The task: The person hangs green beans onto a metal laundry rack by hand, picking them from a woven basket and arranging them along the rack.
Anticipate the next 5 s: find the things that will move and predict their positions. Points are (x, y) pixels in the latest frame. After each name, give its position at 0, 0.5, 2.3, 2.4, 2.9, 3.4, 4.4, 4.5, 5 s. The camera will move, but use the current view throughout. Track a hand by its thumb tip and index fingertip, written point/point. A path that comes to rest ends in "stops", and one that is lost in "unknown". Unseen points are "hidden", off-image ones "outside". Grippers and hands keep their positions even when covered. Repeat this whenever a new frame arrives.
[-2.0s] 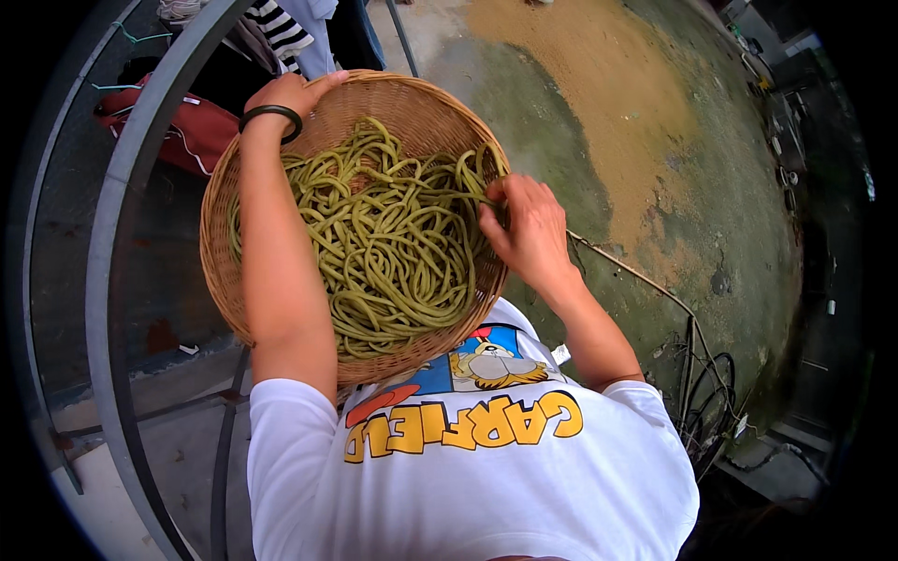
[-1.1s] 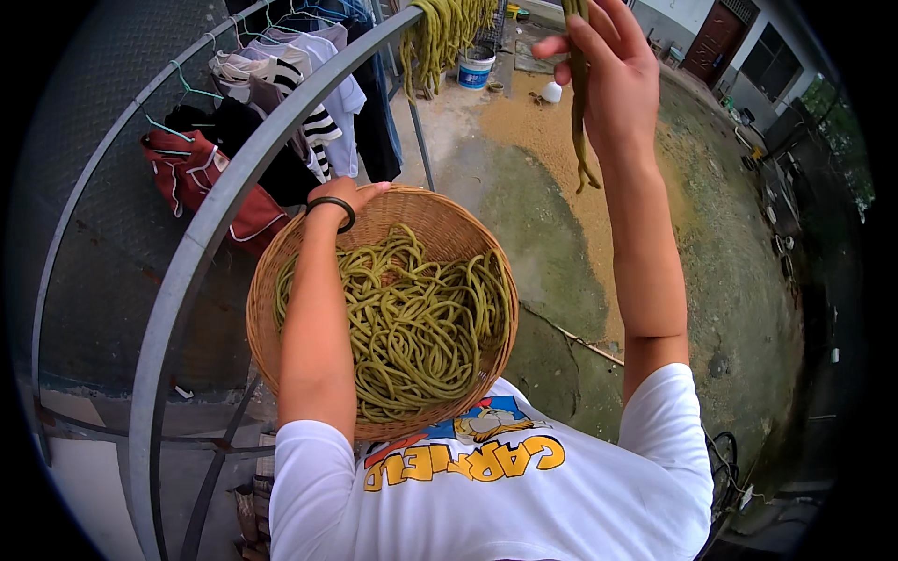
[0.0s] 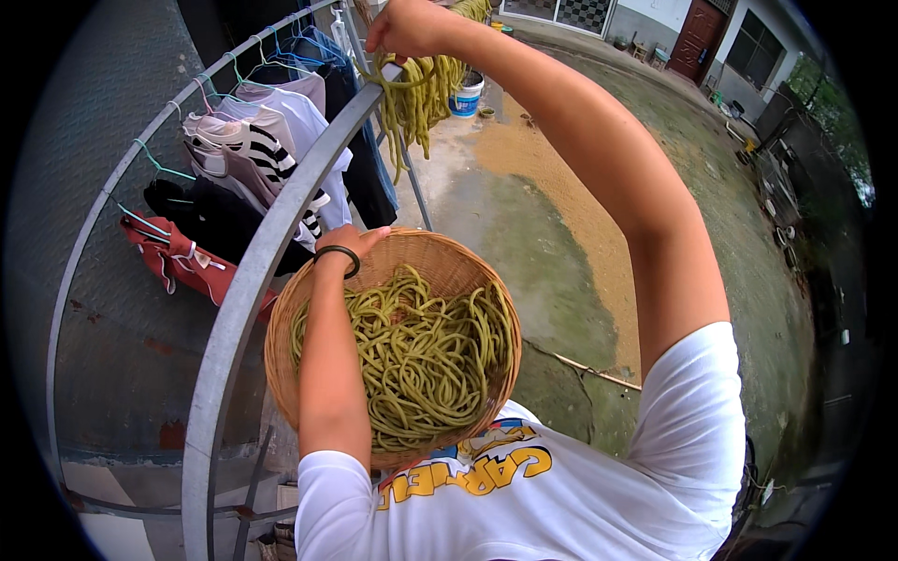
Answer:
bunch of long green beans: (382, 59) (312, 22) (400, 75) hidden hidden hidden hidden hidden hidden
bunch of long green beans: hidden hidden hidden hidden hidden (441, 398) (442, 59) (384, 28) (382, 102)
left hand: (387, 230)/(351, 244) (405, 232)/(365, 243) (381, 224)/(345, 246) (387, 222)/(352, 248) (413, 234)/(379, 240) (407, 234)/(370, 251) (401, 230)/(369, 250) (400, 231)/(369, 253) (396, 234)/(362, 253)
right hand: (374, 45)/(373, 50) outside (411, 92)/(410, 85) (398, 95)/(406, 93) (427, 277)/(430, 262) (453, 417)/(459, 395) outside/(379, 5) (355, 40)/(354, 37) (414, 115)/(406, 91)

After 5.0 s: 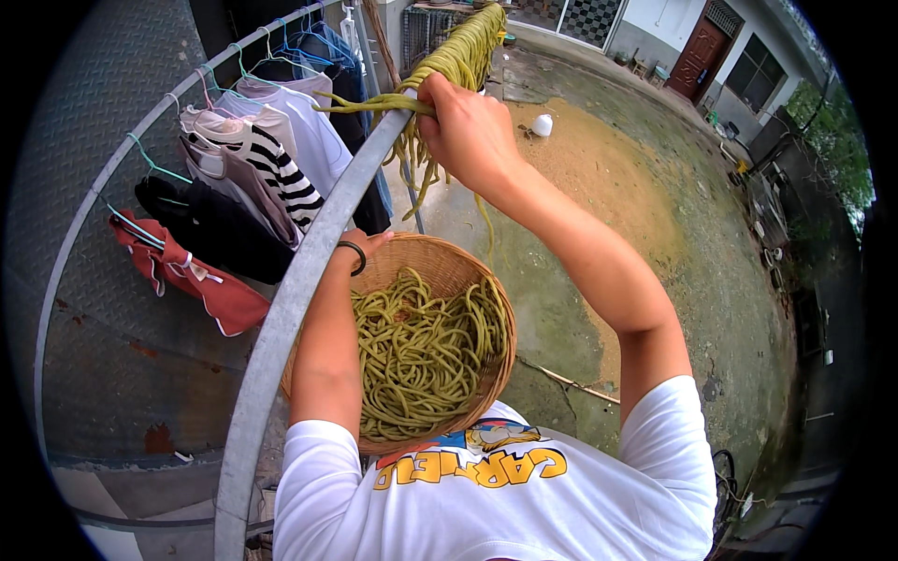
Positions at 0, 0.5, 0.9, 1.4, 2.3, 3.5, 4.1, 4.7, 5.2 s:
bunch of long green beans: hidden hidden hidden hidden (441, 349) (402, 126) (389, 119) hidden hidden
long green bean: hidden hidden hidden hidden hidden hidden hidden (427, 312) (439, 325)
left hand: (395, 233)/(360, 250) (394, 233)/(359, 252) (388, 235)/(356, 250) (384, 235)/(352, 255) (390, 226)/(352, 246) (375, 234)/(345, 253) (375, 233)/(341, 253) (379, 231)/(344, 245) (380, 232)/(344, 245)
right hand: (433, 119)/(430, 96) (422, 136)/(427, 103) (422, 134)/(440, 121) (403, 97)/(408, 91) (444, 368)/(451, 350) (365, 52)/(361, 49) (400, 110)/(404, 104) (443, 317)/(440, 305) (455, 344)/(453, 336)

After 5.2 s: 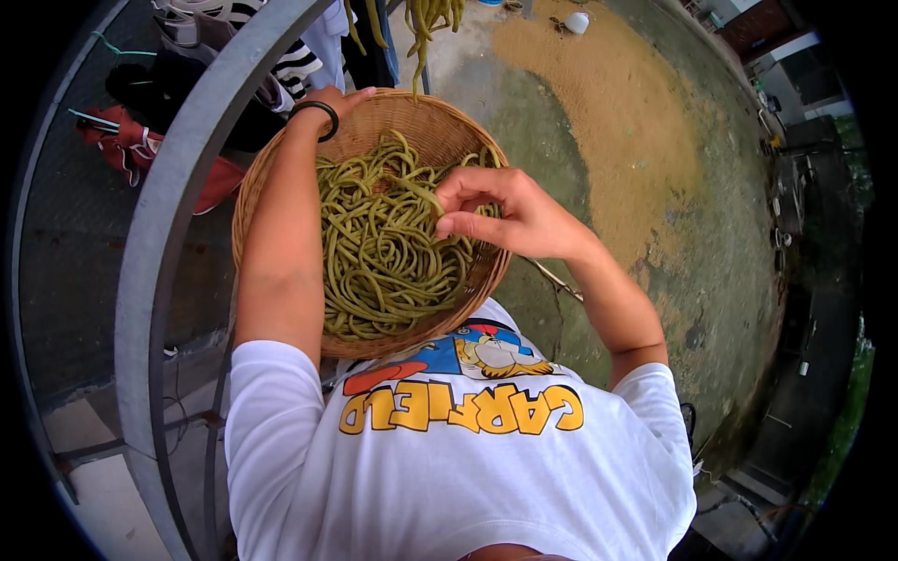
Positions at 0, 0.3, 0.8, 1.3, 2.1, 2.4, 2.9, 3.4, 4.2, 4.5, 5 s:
long green bean: (429, 199) (438, 18) outside outside hidden hidden hidden hidden hidden hidden hidden
long green bean: hidden hidden hidden hidden (421, 243) (433, 231) outside outside hidden hidden hidden
long green bean: hidden hidden hidden hidden hidden hidden hidden hidden hidden (433, 231) (411, 215)
left hand: (376, 90)/(334, 106) (372, 88)/(335, 100) (376, 85)/(338, 108) (356, 90)/(321, 101) (375, 91)/(336, 109) (368, 89)/(329, 107) (377, 93)/(338, 115) (370, 90)/(333, 116) (376, 88)/(337, 113) (376, 89)/(337, 115) (365, 93)/(326, 111)
right hand: (447, 225)/(446, 215) (443, 43)/(426, 32) unknown

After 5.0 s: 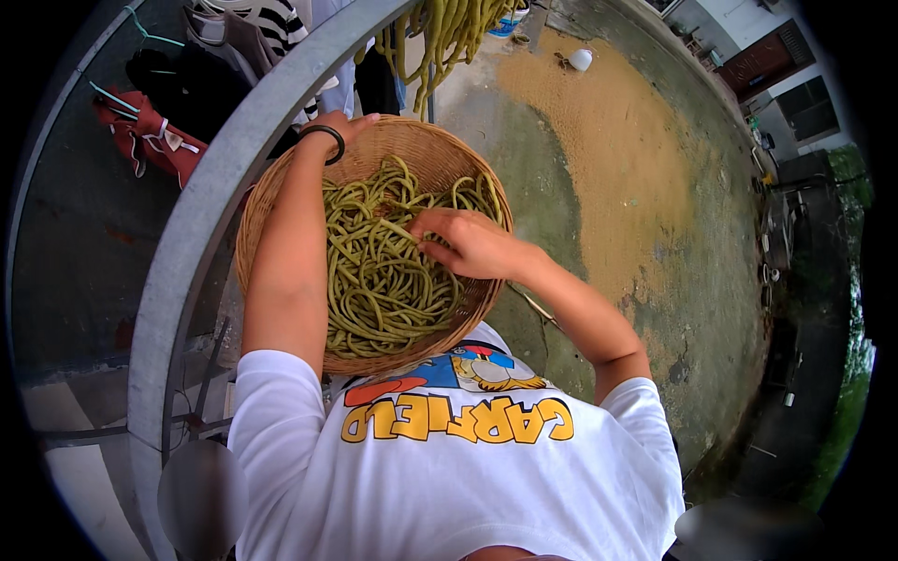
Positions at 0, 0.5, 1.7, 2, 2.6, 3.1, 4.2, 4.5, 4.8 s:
long green bean: (415, 240) outside hidden hidden hidden hidden hidden hidden hidden
bunch of long green beans: hidden hidden hidden (379, 283) (465, 131) outside outside (386, 18) (391, 12)
left hand: (377, 117)/(337, 130) (382, 115)/(343, 136) (390, 116)/(348, 131) (379, 117)/(341, 133) (370, 116)/(339, 134) (380, 115)/(344, 137) (377, 124)/(344, 146) stops
right hand: (432, 246)/(419, 236) outside (396, 285)/(402, 269) (377, 293)/(394, 279) (477, 131)/(475, 97) unknown

